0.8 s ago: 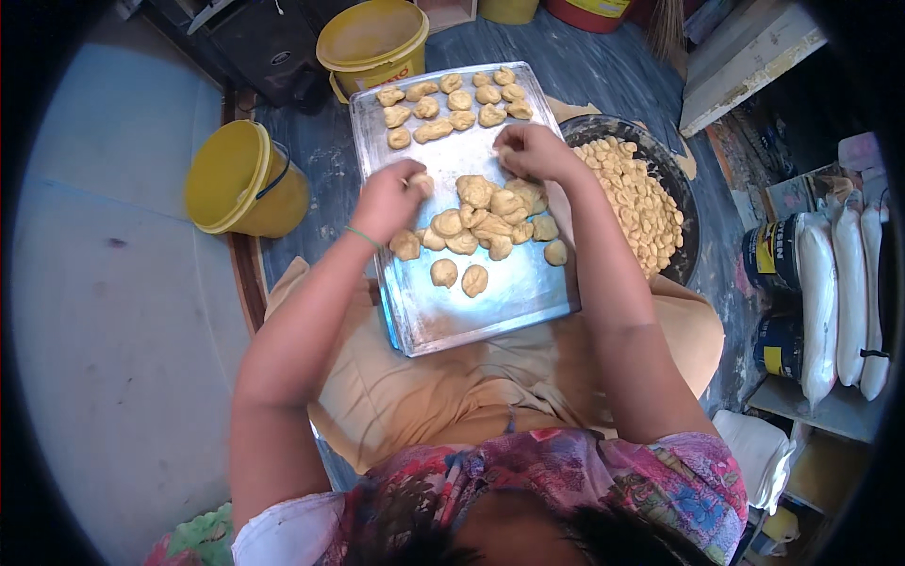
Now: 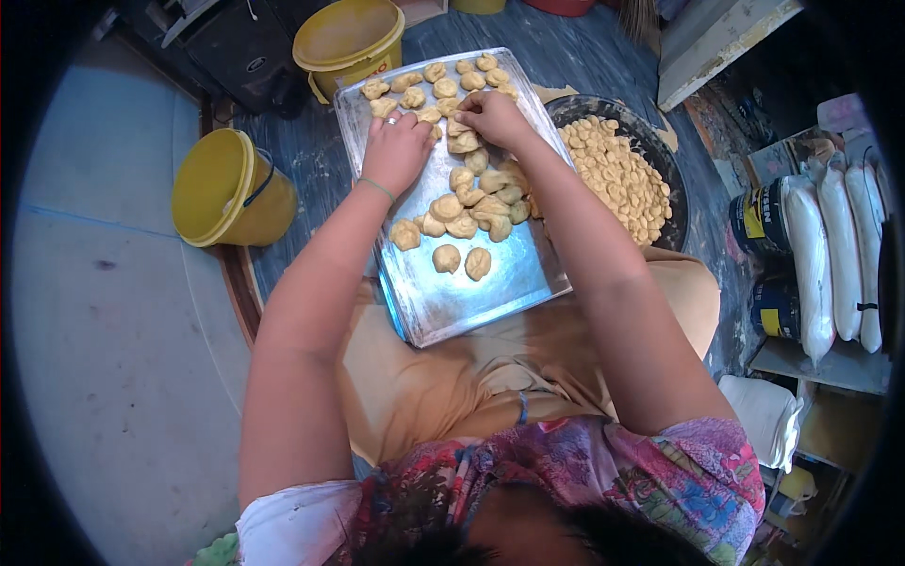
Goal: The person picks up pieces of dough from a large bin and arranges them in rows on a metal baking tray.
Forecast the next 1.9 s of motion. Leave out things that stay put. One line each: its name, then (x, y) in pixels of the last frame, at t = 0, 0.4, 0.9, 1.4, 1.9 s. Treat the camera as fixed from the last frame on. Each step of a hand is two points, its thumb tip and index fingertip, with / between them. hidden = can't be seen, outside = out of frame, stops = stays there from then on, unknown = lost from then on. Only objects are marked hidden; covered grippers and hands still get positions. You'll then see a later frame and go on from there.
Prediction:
small dough piece: (458, 125) (477, 115) (475, 129) stops
small dough piece: (462, 141) (462, 141) (456, 145) (447, 129) hidden
left hand: (427, 146)/(424, 130) (450, 148)/(446, 137) (455, 132)/(442, 115) (449, 127)/(444, 111) (455, 130)/(452, 116)
right hand: (453, 117)/(458, 112) (485, 104)/(484, 97) (484, 126)/(479, 112) stops

